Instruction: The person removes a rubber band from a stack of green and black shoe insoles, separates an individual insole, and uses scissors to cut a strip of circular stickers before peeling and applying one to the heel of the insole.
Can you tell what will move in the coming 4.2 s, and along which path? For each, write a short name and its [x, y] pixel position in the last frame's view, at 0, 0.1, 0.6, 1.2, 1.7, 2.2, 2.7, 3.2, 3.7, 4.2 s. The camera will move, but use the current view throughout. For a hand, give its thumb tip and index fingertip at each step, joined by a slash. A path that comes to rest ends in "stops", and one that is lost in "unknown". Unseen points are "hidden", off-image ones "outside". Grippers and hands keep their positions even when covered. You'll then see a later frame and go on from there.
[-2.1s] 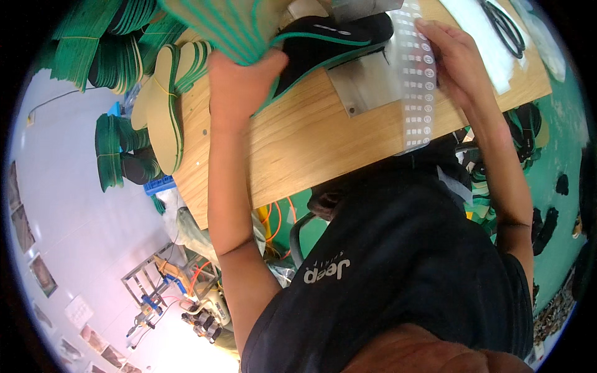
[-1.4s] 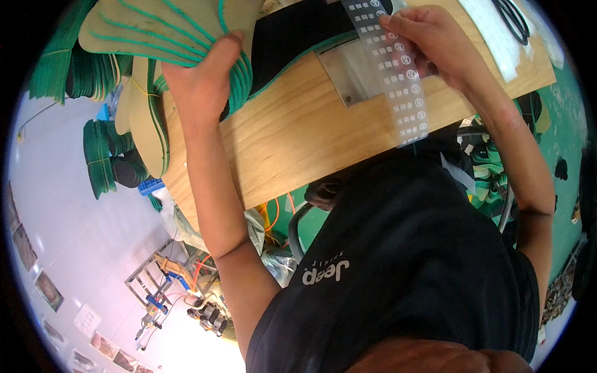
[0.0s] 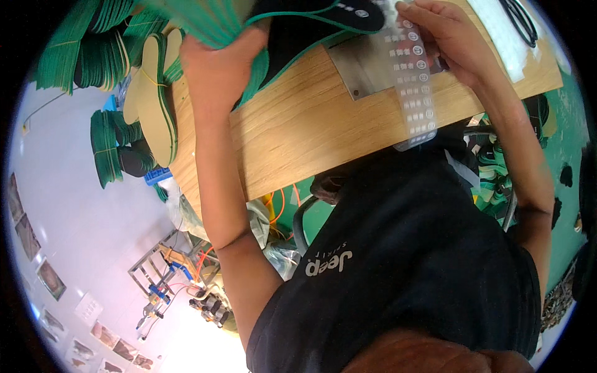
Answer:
stack of green and black insoles with logos: [257, 39] [242, 43] [243, 49] [249, 49] [277, 30] [240, 54] [241, 53] [242, 54] [245, 53] [248, 52]
clear strip of logo stickers: [410, 75] [402, 72] [397, 72] [398, 81] [398, 77] stops
left hand: [260, 27]/[242, 23] [239, 23]/[225, 18] [236, 27]/[219, 22] [248, 31]/[225, 18] [308, 44]/[283, 14] [234, 40]/[211, 22] [227, 35]/[199, 20] [238, 35]/[218, 25] [242, 35]/[222, 27] [241, 32]/[223, 34]
right hand: [407, 8]/[411, 28] [397, 12]/[406, 36] [383, 14]/[394, 38] [381, 17]/[392, 39] [390, 22]/[397, 42] [386, 8]/[393, 32] [383, 16]/[394, 39] [381, 16]/[390, 39] [385, 20]/[394, 42] [385, 21]/[395, 43]

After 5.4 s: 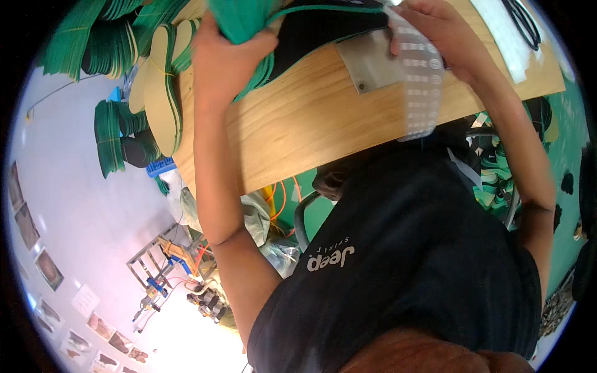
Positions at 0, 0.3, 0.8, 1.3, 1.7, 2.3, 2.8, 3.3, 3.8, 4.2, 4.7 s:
stack of green and black insoles with logos: [266, 35] [238, 53] [255, 51] [254, 52] [251, 49] [257, 48] [257, 49] [259, 48] [261, 50] [260, 49] [263, 45]
clear strip of logo stickers: [422, 75] [394, 73] [400, 74] [398, 75] [399, 74] [396, 74] [399, 73] [399, 77] [399, 78] [393, 76] [389, 81]
left hand: [279, 30]/[251, 12] [228, 31]/[214, 27] [242, 31]/[225, 28] [243, 32]/[225, 26] [243, 27]/[224, 21] [257, 29]/[235, 27] [259, 32]/[237, 26] [261, 31]/[238, 25] [265, 32]/[241, 23] [264, 31]/[237, 21] [263, 34]/[233, 19]
right hand: [406, 2]/[402, 16] [388, 18]/[393, 38] [391, 15]/[397, 37] [387, 19]/[399, 44] [388, 17]/[399, 39] [387, 19]/[397, 39] [386, 20]/[396, 40] [390, 22]/[396, 40] [398, 24]/[403, 47] [393, 25]/[400, 47] [387, 27]/[399, 47]

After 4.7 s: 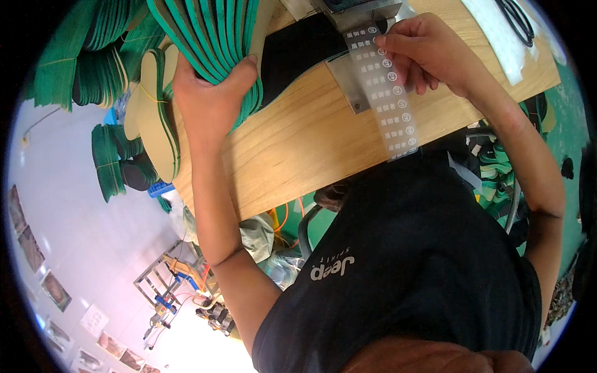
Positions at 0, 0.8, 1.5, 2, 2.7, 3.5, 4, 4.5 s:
stack of green and black insoles with logos: [254, 67] [252, 60] [260, 57] [256, 77] [273, 109] hidden hidden hidden
stack of green and black insoles with tan undersides: [156, 112] [156, 112] [156, 112] [156, 112] [156, 112] [169, 97] [180, 115] [181, 123]
clear strip of logo stickers: [384, 91] [379, 81] [379, 83] [417, 64] [485, 36] stops
left hand: [252, 56]/[220, 41] [253, 52]/[226, 37] [259, 61]/[227, 35] [262, 97]/[233, 59] [236, 173]/[196, 134] [178, 121]/[153, 79] [187, 129]/[162, 93] [173, 130]/[130, 109]
right hand: [380, 37]/[393, 58] [379, 36]/[385, 53] [378, 32]/[383, 47] unknown

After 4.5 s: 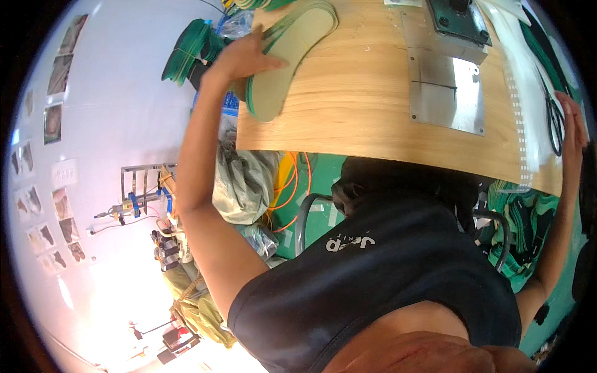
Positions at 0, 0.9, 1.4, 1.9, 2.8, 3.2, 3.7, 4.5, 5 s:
stack of green and black insoles with tan undersides: [285, 58] [323, 79] [371, 125] [415, 145] [400, 108] [407, 104] [398, 103] [404, 97] [403, 101]
yellow rubber band: hidden [329, 68] [379, 129] [423, 117] [484, 103] [503, 109] [492, 118] [497, 106] [497, 111]
left hand: [277, 57]/[256, 21] [303, 93]/[302, 61] [321, 125]/[344, 88] [393, 154]/[414, 154] [360, 119]/[355, 68] [360, 110]/[346, 67] [356, 105]/[341, 64] [349, 117]/[340, 80] [342, 80]/[333, 58]

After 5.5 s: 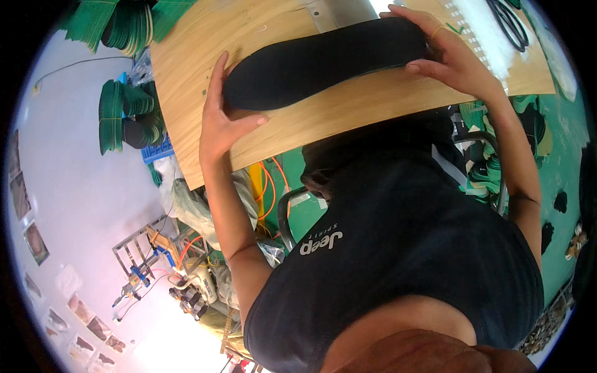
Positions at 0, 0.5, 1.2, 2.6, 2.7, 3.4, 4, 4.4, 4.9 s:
stack of green and black insoles with tan undersides: [326, 60] [317, 63] [313, 48] [293, 22] [294, 23] [293, 23] [301, 22] stops
clear strip of logo stickers: [474, 42] [474, 42] [474, 42] [474, 42] [474, 42] [474, 42] [488, 53] [494, 71] [452, 74]
black scissors: [507, 23] [507, 23] [507, 23] [507, 23] [507, 23] [507, 23] [507, 23] [501, 6] [508, 33]
yellow rubber band: [436, 32] [443, 30] hidden hidden hidden outside hidden hidden hidden
left hand: [267, 113]/[229, 58] [271, 115]/[228, 59] [262, 94]/[223, 45] [236, 66]/[218, 33] [236, 66]/[217, 34] [219, 70]/[216, 41] [370, 21]/[380, 31] [444, 25]/[449, 36] [422, 38]/[426, 45]
right hand: [408, 69]/[392, 9] [417, 64]/[402, 11] [411, 44]/[397, 3] [390, 13]/outside [389, 13]/outside [385, 10]/outside outside [500, 21]/[502, 15] [500, 15]/[504, 9]

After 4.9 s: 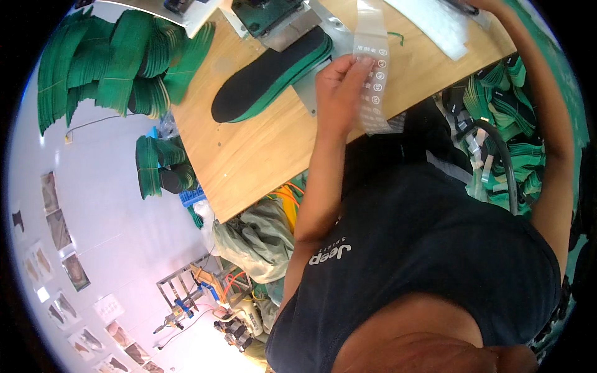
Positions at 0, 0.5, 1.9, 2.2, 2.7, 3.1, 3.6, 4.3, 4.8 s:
clear strip of logo stickers: [373, 84] [367, 92] [384, 119] [383, 123] [369, 123] [461, 157] [346, 122] [334, 85] [336, 82]
black scissors: [464, 7] [454, 126] [436, 124] [436, 125] [471, 124] [470, 16] outside stops
yellow rubber band: hidden [482, 124] [453, 115] [457, 116] [497, 122] [452, 112] [375, 106] hidden hidden
left hand: [363, 57]/[372, 61] [355, 63]/[365, 66] [378, 91]/[380, 91] [381, 95]/[381, 94] [365, 91]/[364, 89] [433, 142]/[435, 135] [321, 105]/[325, 95] [288, 79]/[268, 49] [294, 76]/[267, 53]
right hand: outside [463, 155]/[446, 116] [454, 154]/[422, 113] [457, 162]/[425, 114] [473, 148]/[462, 106] [464, 2]/outside [348, 128]/[342, 129] [326, 56]/[328, 73] [324, 50]/[322, 63]

